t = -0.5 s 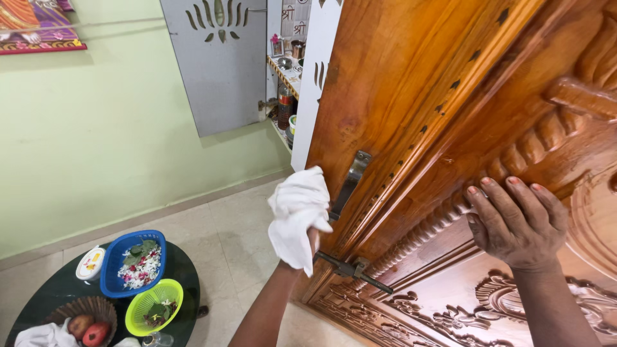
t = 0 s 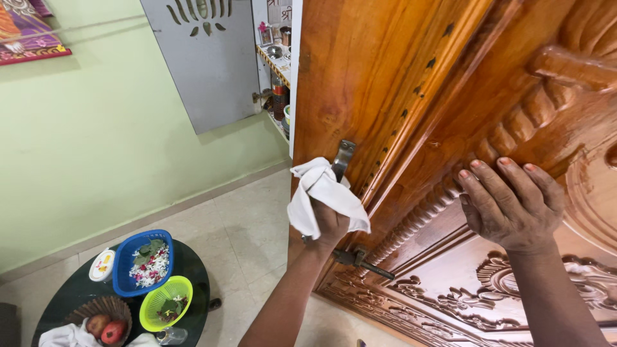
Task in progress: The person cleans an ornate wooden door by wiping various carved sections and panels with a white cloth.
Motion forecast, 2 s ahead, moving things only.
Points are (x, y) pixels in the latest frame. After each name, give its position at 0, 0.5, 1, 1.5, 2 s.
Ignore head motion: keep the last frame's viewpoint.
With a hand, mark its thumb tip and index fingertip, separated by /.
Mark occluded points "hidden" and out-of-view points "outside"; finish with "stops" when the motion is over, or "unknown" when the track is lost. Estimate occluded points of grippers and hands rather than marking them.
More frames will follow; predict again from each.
white cloth: (326, 198) (370, 209) (359, 225) (387, 234) (357, 258)
left hand: (344, 194)/(340, 183) (385, 204)/(377, 177) (386, 228)/(375, 197) (401, 228)/(401, 205) (365, 268)/(365, 244)

